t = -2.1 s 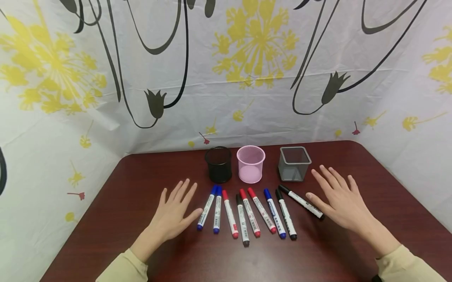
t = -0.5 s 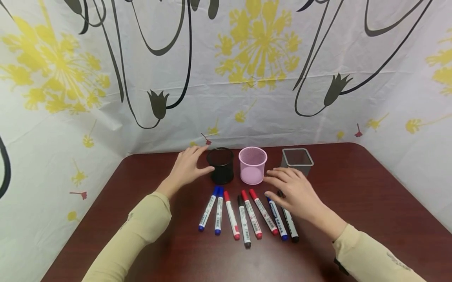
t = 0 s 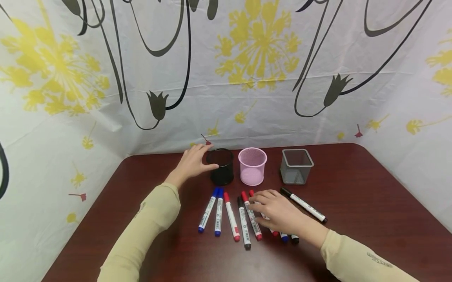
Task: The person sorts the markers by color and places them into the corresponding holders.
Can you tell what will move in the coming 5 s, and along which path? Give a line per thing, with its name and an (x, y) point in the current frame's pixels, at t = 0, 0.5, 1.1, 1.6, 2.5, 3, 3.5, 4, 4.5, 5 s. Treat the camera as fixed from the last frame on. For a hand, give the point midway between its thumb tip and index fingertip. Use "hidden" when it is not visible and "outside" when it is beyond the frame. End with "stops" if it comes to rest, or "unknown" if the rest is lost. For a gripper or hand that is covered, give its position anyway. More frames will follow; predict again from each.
black-capped white marker: (244, 223) (244, 223) (243, 220) (245, 224) (245, 233) (246, 224) (245, 219) (245, 208) (243, 197) (241, 191)
right hand: (255, 214) (250, 230) (252, 236) (248, 236) (248, 229) (247, 220) (247, 215) (247, 203) (246, 193) (245, 186)

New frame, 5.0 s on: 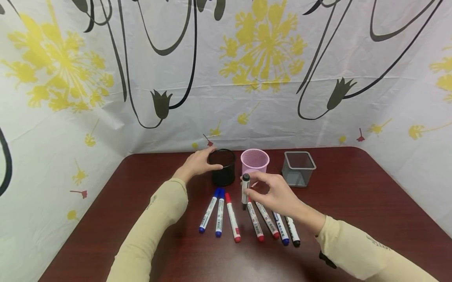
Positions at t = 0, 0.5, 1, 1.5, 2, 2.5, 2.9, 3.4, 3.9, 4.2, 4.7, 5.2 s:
black-capped white marker: (245, 192) (244, 185) (241, 177) (242, 171) (240, 163) (239, 157) (239, 151) (238, 146) (235, 141) (233, 139) (227, 138) (223, 141)
right hand: (248, 187) (249, 180) (247, 170) (247, 162) (245, 155) (244, 148) (244, 142) (244, 137) (242, 130) (239, 128) (234, 127) (229, 131)

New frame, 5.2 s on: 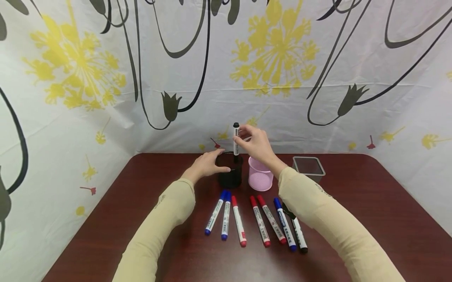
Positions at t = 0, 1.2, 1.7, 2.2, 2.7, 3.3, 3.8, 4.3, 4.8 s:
black-capped white marker: (236, 143) (235, 163) (235, 167) (233, 163) stops
right hand: (239, 134) (238, 156) (238, 158) (244, 156) (259, 161) (268, 175) (280, 190) (293, 207) (300, 225)

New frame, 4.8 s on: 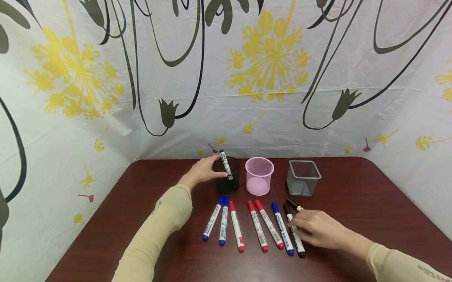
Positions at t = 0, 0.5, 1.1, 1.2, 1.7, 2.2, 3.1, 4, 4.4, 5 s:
black-capped white marker: (294, 230) (294, 230) (293, 232) (293, 232) (293, 230) (294, 228) (290, 206) (271, 196) (265, 188) (257, 178)
right hand: (296, 228) (299, 237) (300, 239) (299, 239) (295, 237) (293, 229) (291, 201) (275, 191) (269, 183) (262, 174)

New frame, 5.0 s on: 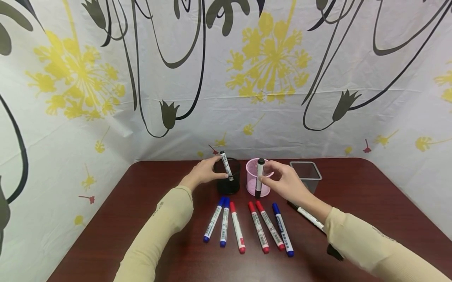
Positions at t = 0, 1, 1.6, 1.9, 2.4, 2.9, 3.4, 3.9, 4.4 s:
black-capped white marker: (259, 178) (248, 166) (242, 160) (239, 156) (235, 149) (234, 145) (231, 144) (231, 146) (231, 153)
right hand: (263, 175) (252, 160) (245, 153) (242, 148) (239, 141) (237, 138) (234, 137) (234, 139) (234, 147)

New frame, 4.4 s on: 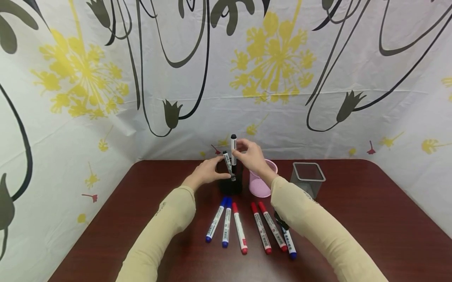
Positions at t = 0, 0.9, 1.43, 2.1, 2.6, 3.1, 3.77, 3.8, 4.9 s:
black-capped white marker: (234, 153) (236, 170) (228, 171) stops
black-capped white marker: (305, 210) (305, 210) (305, 210) (305, 210) (305, 210) (305, 210) (319, 222) (319, 222) (317, 228)
right hand: (237, 147) (240, 158) (249, 159) (264, 173) (279, 192) (300, 211) (316, 221) (316, 222) (317, 225)

